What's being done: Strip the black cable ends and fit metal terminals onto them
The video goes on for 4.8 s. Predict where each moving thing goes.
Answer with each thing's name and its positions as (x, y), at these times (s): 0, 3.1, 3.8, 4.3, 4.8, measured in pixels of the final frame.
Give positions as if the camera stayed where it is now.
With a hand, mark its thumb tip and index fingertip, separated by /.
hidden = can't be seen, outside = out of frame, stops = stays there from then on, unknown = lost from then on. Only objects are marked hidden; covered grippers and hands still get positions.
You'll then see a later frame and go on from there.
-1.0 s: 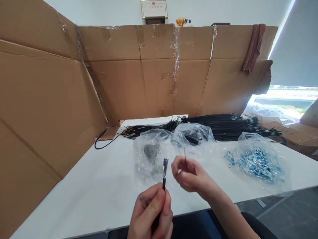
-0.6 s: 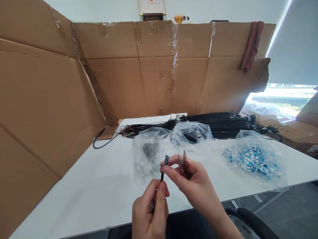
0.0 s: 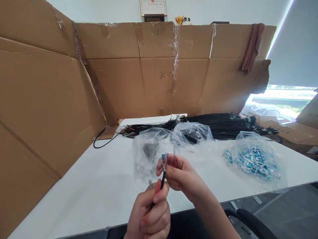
black cable with stripped ends: (163, 180) (169, 173) (172, 175) (177, 182) (176, 177)
small thread snips: (175, 160) (206, 159) (196, 155) (192, 159) (202, 163)
left hand: (161, 183)/(152, 204) (174, 180)/(173, 179) (173, 182)/(181, 188) (173, 183)/(182, 203) (177, 181)/(183, 196)
right hand: (161, 165)/(159, 172) (187, 161)/(183, 160) (176, 160)/(174, 164) (179, 163)/(178, 166) (181, 164)/(182, 164)

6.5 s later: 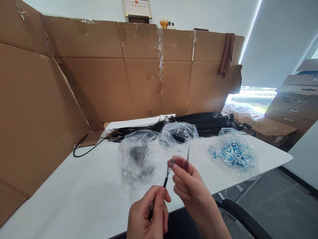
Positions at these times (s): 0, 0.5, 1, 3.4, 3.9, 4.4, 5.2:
black cable with stripped ends: hidden hidden (165, 180) hidden (166, 185) (152, 180) (155, 181)
small thread snips: (188, 161) (194, 167) (190, 168) (181, 175) (182, 171) (165, 185) (163, 185)
right hand: (172, 166)/(171, 165) (171, 166)/(171, 167) (172, 164)/(169, 165) (162, 178)/(164, 183) (166, 176)/(175, 184) (157, 187)/(161, 206) (155, 190)/(162, 214)

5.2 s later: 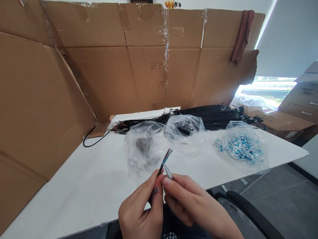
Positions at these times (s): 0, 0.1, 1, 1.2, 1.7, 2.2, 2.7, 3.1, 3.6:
black cable with stripped ends: (160, 171) (160, 171) (159, 169) (160, 171) (158, 175) (161, 176) (158, 180) (163, 182) (169, 179)
small thread snips: (169, 174) (169, 174) (169, 172) (169, 174) (177, 176) (185, 175) (175, 177) (171, 172) (170, 166)
left hand: (158, 182)/(160, 171) (156, 182)/(159, 171) (160, 178)/(163, 176) (158, 172)/(162, 189) (157, 174)/(161, 194) (162, 181)/(163, 194) (158, 186)/(157, 210) (160, 192)/(164, 196) (162, 191)/(167, 185)
right hand: (161, 178)/(168, 201) (161, 178)/(167, 201) (162, 175)/(171, 194) (163, 177)/(176, 198) (169, 181)/(181, 195) (174, 178)/(166, 172) (173, 179)/(164, 177) (173, 176)/(169, 180) (175, 171)/(179, 174)

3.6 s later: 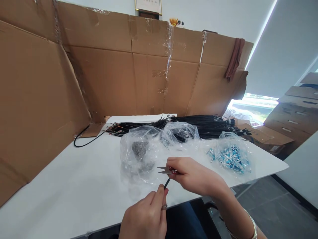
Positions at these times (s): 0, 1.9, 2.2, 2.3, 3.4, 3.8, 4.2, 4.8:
black cable with stripped ends: (166, 184) (159, 192) (156, 179) (155, 179) (148, 177) (141, 175) (148, 175) (159, 176)
small thread snips: (168, 171) (190, 179) (188, 168) (185, 165) (173, 163) (215, 142) (222, 147) (231, 152)
blue foil strip: hidden (174, 184) (169, 173) (169, 172) (159, 166) (199, 144) (244, 147) hidden
left hand: (159, 195)/(164, 191) (155, 188)/(159, 215) (156, 187)/(158, 199) (155, 187)/(158, 192) (146, 189)/(149, 180) (141, 184)/(144, 179) unknown
right hand: (173, 176)/(177, 179) (164, 185)/(168, 185) (161, 176)/(174, 179) (160, 176)/(177, 179) (153, 170)/(164, 178) (198, 145)/(207, 153) (245, 145)/(248, 150) (219, 152)/(212, 151)

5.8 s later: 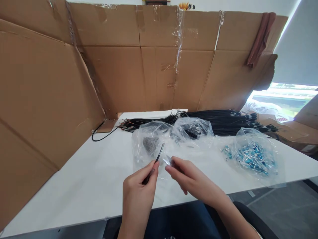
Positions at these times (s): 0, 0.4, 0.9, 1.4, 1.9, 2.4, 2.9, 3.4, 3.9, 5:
small thread snips: (170, 162) (165, 159) (163, 159) (163, 158) (161, 159) (164, 156) (162, 156) (164, 157) (163, 158) (172, 160)
left hand: (159, 166)/(159, 161) (153, 168)/(156, 161) (152, 167)/(154, 160) (152, 166)/(156, 159) (151, 166)/(155, 159) (150, 166)/(153, 159) (151, 167)/(155, 159) (152, 166)/(155, 159) (152, 168)/(156, 160) (158, 162)/(162, 177)
right hand: (166, 167)/(178, 177) (161, 163)/(175, 172) (159, 162)/(172, 173) (159, 160)/(171, 169) (157, 160)/(167, 169) (160, 157)/(169, 167) (160, 159)/(172, 167) (160, 160)/(174, 167) (160, 161)/(173, 167) (162, 164)/(165, 172)

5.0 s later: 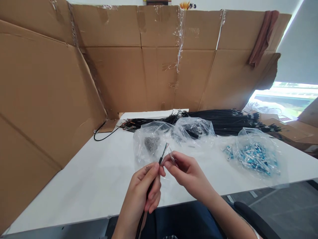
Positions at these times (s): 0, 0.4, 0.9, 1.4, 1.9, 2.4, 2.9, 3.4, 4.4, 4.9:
black cable with stripped ends: (160, 162) (159, 163) (157, 159) (158, 158) (158, 158) (163, 166) (171, 170) (171, 169) (176, 164) (172, 162)
small thread snips: (173, 159) (170, 161) (167, 159) (164, 159) (171, 153) (194, 137) (197, 136) (194, 142) (190, 155) (193, 152)
left hand: (159, 161)/(163, 175) (159, 163)/(163, 177) (159, 162)/(160, 168) (160, 158)/(160, 169) (161, 161)/(161, 168) (174, 171)/(169, 178) (171, 186)/(172, 196) (185, 172)/(171, 198) (178, 169)/(183, 185) (174, 167)/(178, 186)
right hand: (164, 163)/(167, 170) (163, 169)/(177, 175) (161, 166)/(175, 172) (156, 165)/(170, 170) (162, 159)/(163, 161) (183, 137)/(185, 143) (187, 137)/(190, 144) (184, 149)/(178, 145) (173, 158)/(174, 161) (179, 149)/(178, 134)

